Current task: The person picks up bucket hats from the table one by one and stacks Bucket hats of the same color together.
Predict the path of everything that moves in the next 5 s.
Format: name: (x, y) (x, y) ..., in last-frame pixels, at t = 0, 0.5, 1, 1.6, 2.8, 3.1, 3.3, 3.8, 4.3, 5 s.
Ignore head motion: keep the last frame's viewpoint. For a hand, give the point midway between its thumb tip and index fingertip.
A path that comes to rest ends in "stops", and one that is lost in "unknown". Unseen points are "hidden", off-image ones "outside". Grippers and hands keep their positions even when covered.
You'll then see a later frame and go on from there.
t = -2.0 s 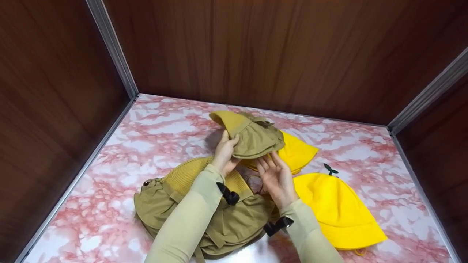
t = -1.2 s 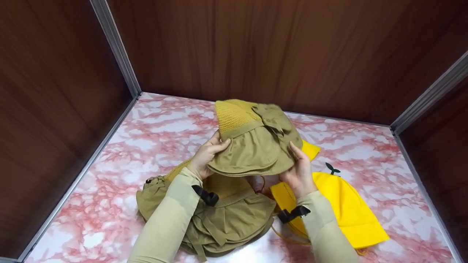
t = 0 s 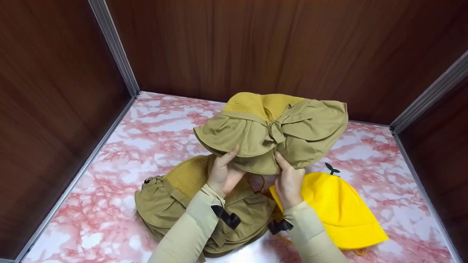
olive bucket hat with mustard knit crown and bow: (271, 132) (271, 130) (266, 129) (254, 134) (257, 136) (253, 137) (249, 142) (253, 147) (256, 153) (254, 158)
left hand: (246, 142) (247, 144) (242, 145) (231, 146) (253, 158) (250, 158) (247, 160) (242, 162) (222, 149) (203, 140)
right hand: (287, 145) (284, 148) (288, 146) (297, 143) (290, 150) (289, 150) (291, 150) (308, 148) (313, 151) (312, 152)

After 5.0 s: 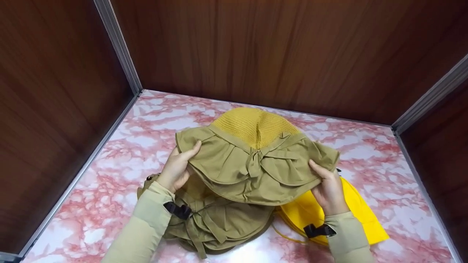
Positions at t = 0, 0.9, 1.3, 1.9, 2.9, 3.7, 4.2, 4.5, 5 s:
olive bucket hat with mustard knit crown and bow: (255, 156) (243, 167) (231, 174) (218, 184) (212, 192) (213, 191) (212, 193) stops
left hand: (205, 138) (177, 146) (162, 154) (148, 163) (159, 172) (212, 169) (219, 172) unknown
right hand: (314, 151) (312, 157) (306, 170) (294, 182) (276, 191) (245, 185) (235, 191) (235, 193) unknown

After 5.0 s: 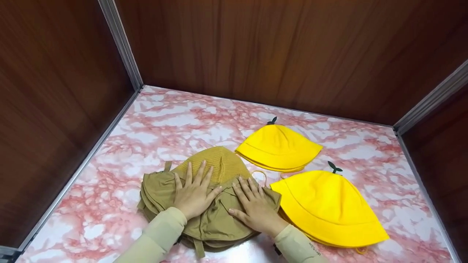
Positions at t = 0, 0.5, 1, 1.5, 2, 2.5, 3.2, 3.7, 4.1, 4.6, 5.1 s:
yellow bucket hat with green sprout: (279, 147) (279, 147) (279, 147) (279, 147) (281, 147) (284, 150) (297, 147) (308, 140) (314, 133) (311, 131) (308, 136)

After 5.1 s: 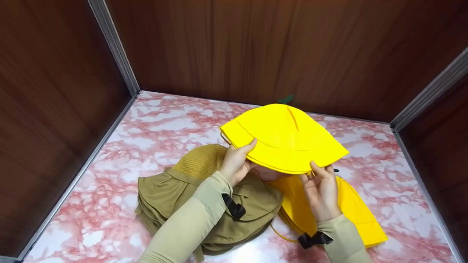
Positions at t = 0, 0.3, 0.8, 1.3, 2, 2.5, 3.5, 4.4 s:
yellow bucket hat with green sprout: (284, 138) (285, 140) (293, 147) (299, 150) (317, 160) (334, 167) (337, 200) (328, 206)
left hand: (260, 134) (262, 138) (267, 142) (270, 144) (266, 152) (272, 147) (288, 175) (283, 185)
right hand: (319, 155) (324, 156) (339, 152) (350, 155) (367, 163) (389, 170) (394, 205) (373, 211)

